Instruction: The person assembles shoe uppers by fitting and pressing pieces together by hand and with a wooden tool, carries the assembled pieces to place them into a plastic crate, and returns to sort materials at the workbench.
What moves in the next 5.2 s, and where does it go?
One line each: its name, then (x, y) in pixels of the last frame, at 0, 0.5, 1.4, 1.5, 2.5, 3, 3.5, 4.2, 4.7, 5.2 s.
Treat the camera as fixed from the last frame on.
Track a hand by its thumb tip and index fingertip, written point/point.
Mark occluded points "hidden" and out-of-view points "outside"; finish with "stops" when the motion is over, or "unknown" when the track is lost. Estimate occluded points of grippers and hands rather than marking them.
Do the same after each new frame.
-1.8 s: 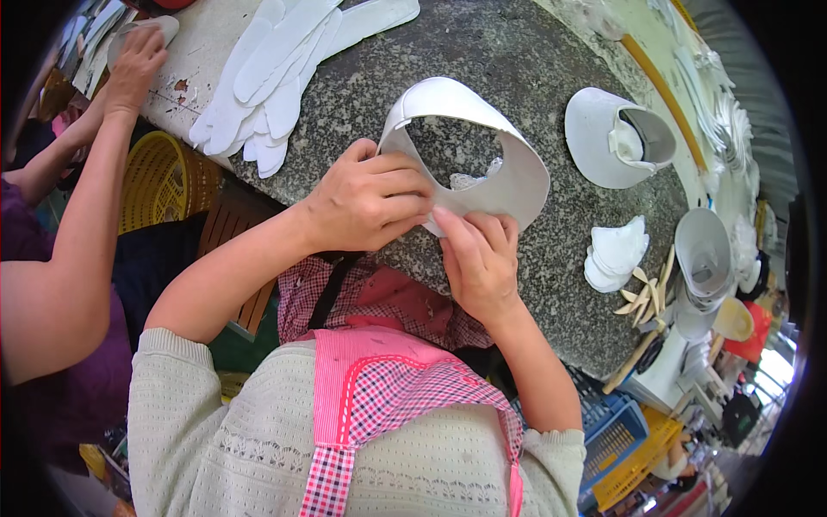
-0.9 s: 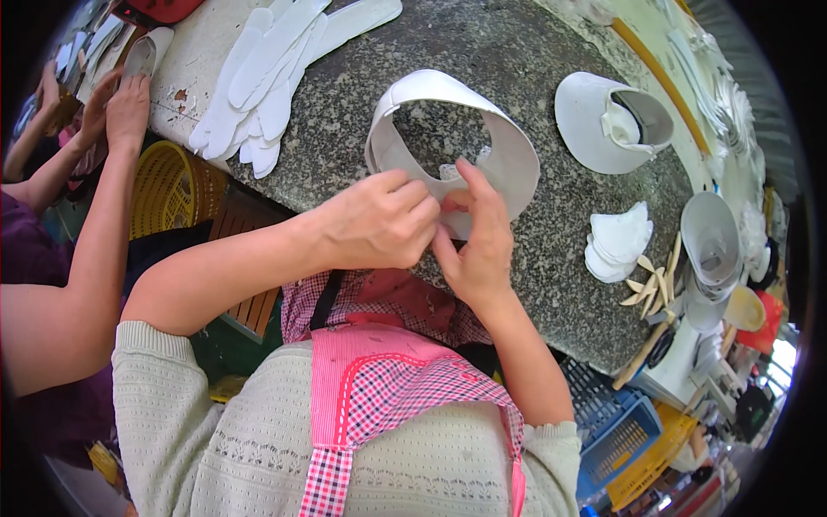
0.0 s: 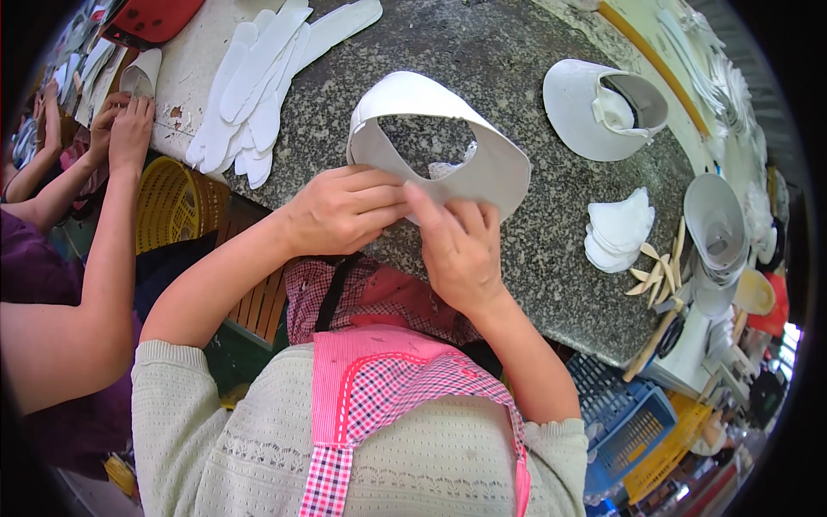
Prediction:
white shoe upper with rhinestone bow: (445, 145) (454, 143) (451, 145) (451, 145) (506, 254) (509, 299) (493, 328) hidden (709, 208) (708, 207)
white shoe upper with rhinestone bow: (602, 110) (602, 110) (602, 110) (602, 110) (602, 110) (602, 110) (602, 110) (602, 110) (596, 82) (515, 180)
left hand: (382, 220)/(401, 206) (495, 218)/(517, 176) (410, 297)/(441, 250) (417, 274)/(445, 223) (537, 209)/(522, 181) (522, 305)/(528, 266) (540, 311)/(526, 284) (514, 30)/(523, 27) (546, 72)/(583, 76) (473, 218)/(508, 211)
right hand: (428, 228)/(419, 183) (506, 111)/(521, 58) (511, 141)/(537, 86) (510, 141)/(538, 84) (585, 222)/(583, 235) (585, 288)/(598, 277) (610, 306)/(584, 273) (779, 317)/(784, 326) (692, 245)/(699, 232) (498, 254)/(516, 197)

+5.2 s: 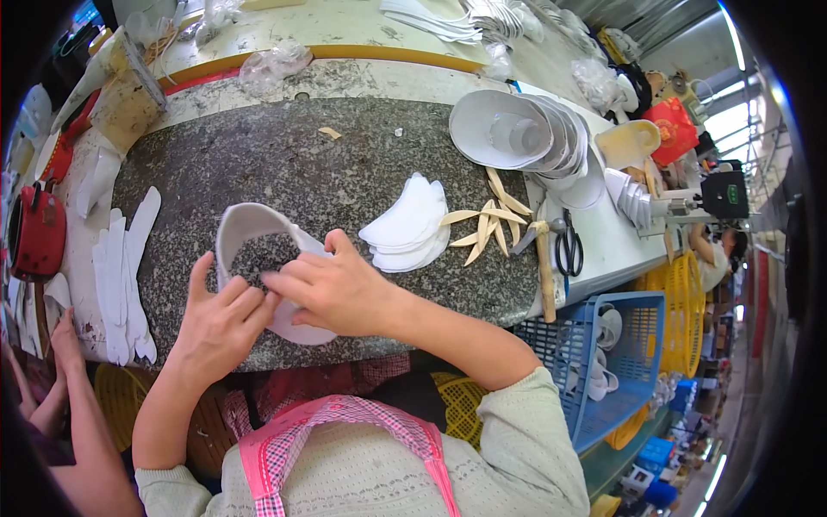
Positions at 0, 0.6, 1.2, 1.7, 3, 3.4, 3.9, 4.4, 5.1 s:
white shoe upper with rhinestone bow: (271, 269) (241, 267) (250, 257) stops
white crescent-shaped toe stiffener: hidden hidden (402, 209) (397, 214) (439, 203) (305, 356) (270, 298) stops
left hand: (257, 314)/(274, 295) (222, 312)/(228, 293) (221, 296)/(230, 274) (372, 270)/(382, 253) (373, 258)/(355, 204) (290, 382)/(280, 364) (244, 315)/(232, 299) (241, 310)/(217, 282) (248, 328)/(241, 292)
right hand: (301, 323)/(273, 282) (264, 304)/(254, 266) (359, 240)/(367, 217) (399, 214)/(400, 224) (492, 208)/(491, 220) (335, 332)/(342, 328) (295, 267)/(310, 267) (293, 270)/(305, 264) (527, 142)/(552, 125)

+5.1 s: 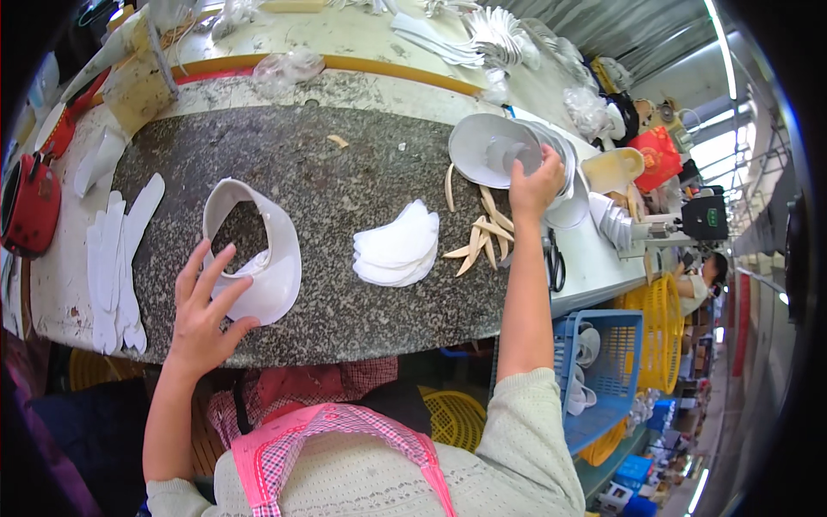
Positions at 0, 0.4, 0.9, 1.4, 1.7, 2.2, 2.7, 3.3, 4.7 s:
white shoe upper with rhinestone bow: (253, 252) (251, 247) (279, 324) (264, 327) (262, 312) (268, 270) (304, 314) (282, 318) (251, 260)
white crescent-shaped toe stiffener: (267, 295) (262, 292) (298, 391) (289, 379) (294, 369) hidden hidden hidden hidden
left hand: (246, 321)/(244, 283) (211, 242)/(187, 209) (175, 288)/(233, 245) (198, 375)/(266, 341) (192, 310)/(242, 295) (252, 355)/(252, 318) (185, 375)/(246, 284) (237, 296)/(242, 272) (189, 209)/(209, 216)
right hand: (516, 161)/(539, 146) (359, 210)/(365, 180) (300, 305)/(279, 266) (296, 315)/(270, 271) (272, 279)/(262, 256) (320, 244)/(300, 210) (297, 275)/(292, 224) (305, 287)/(312, 272) (318, 228)/(296, 217)

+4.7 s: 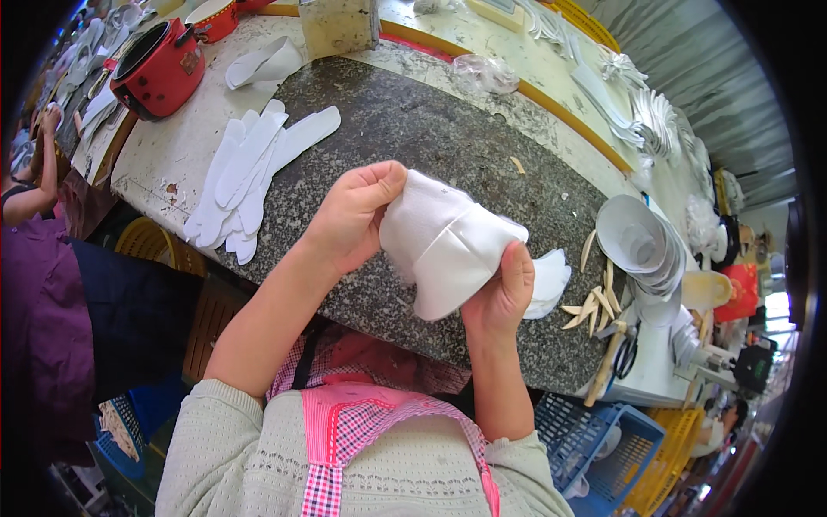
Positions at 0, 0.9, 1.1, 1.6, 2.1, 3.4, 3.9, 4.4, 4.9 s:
white shoe upper with rhinestone bow: (448, 243) (465, 228) (433, 233) (423, 231) (423, 231) (433, 224) stops
long white stiffener strip: (248, 155) (248, 155) (248, 155) (248, 155) (248, 155) (248, 155) (248, 155) (250, 156) (178, 31)
left hand: (399, 163)/(415, 180) (443, 270)/(436, 237) (444, 227)/(433, 217) (422, 176)/(417, 174) (417, 180)/(435, 153) (210, 180)/(217, 160) (226, 208)/(230, 198) (227, 207)/(232, 195) (154, 30)/(157, 31)
right hand: (516, 246)/(497, 225) (428, 291)/(431, 271) (434, 277)/(435, 262) (429, 280)/(428, 269) (429, 278)/(433, 263) (278, 245)/(263, 209) (267, 240)/(255, 208) (273, 224)/(261, 208) (275, 237)/(258, 207)

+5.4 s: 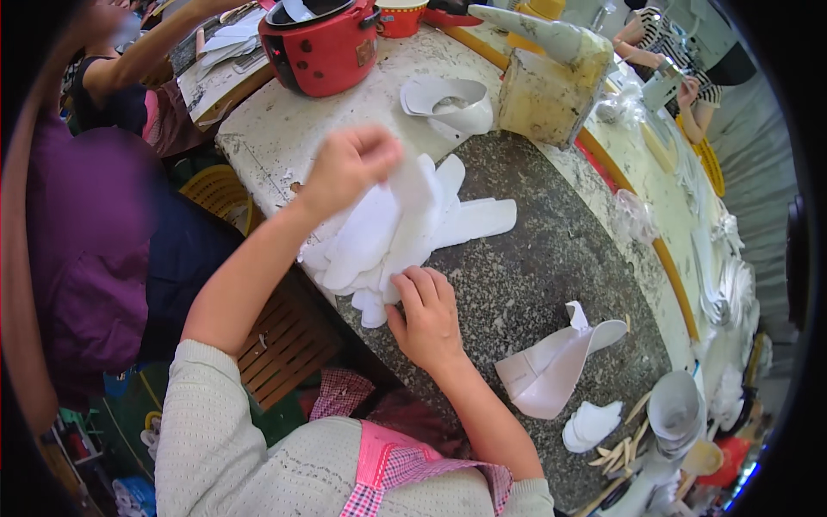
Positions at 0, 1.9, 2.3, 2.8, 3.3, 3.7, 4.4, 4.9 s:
white shoe upper with rhinestone bow: (556, 364) (556, 364) (556, 364) (556, 364) (556, 364) (556, 364) (494, 354) (492, 397)
long white stiffener strip: (412, 200) hidden (310, 5) (229, 36) (649, 429) (630, 413) (567, 424) hidden
left hand: (387, 139)/(388, 145) (325, 18)/(319, 19) outside/(286, 0) (206, 63)/(222, 46) (654, 404)/(659, 396) (611, 379)/(632, 342) (476, 389)/(493, 387) (458, 382)/(483, 362)
right hand: (396, 307)/(400, 278) (423, 308)/(422, 286) (419, 305)/(419, 285) (427, 299)/(438, 274) (614, 404)/(652, 356) (590, 417)/(600, 414) (536, 417)/(551, 419) (497, 413)/(510, 397)

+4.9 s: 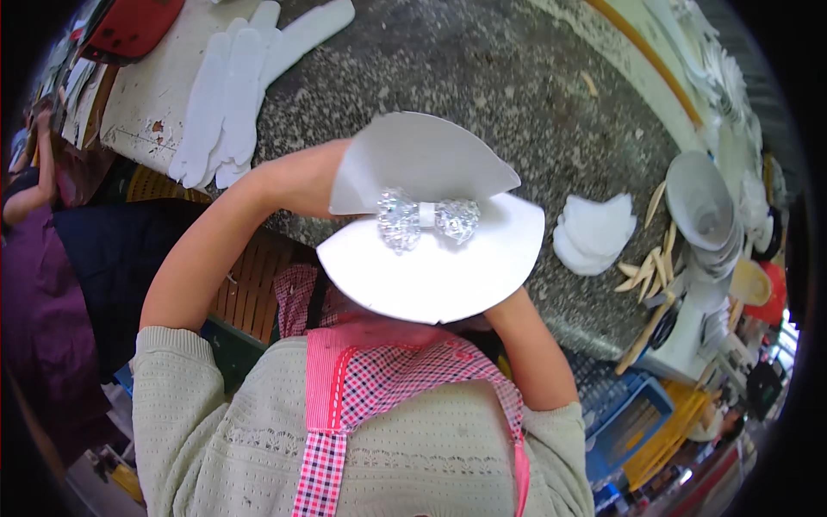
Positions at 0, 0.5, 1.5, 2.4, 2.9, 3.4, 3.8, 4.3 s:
white shoe upper with rhinestone bow: (429, 217) (420, 207) (462, 195) (495, 156) (507, 181) (439, 117) (382, 145) (379, 152)
long white stiffener strip: hidden hidden hidden (469, 195) (441, 195) (435, 188) (405, 181) (401, 187)
left hand: (373, 212)/(399, 176) (341, 183)/(360, 156) (395, 201)/(428, 169) (394, 210)/(433, 172) (406, 165)/(453, 153) (395, 216)/(409, 200) (372, 214)/(385, 192) (364, 216)/(380, 195)
right hand: (445, 237)/(449, 207) (452, 217)/(470, 187) (434, 232)/(441, 207) (487, 186)/(504, 167) (461, 220)/(467, 191) (440, 197)/(437, 166) (426, 189)/(435, 182) (435, 213)/(428, 199)

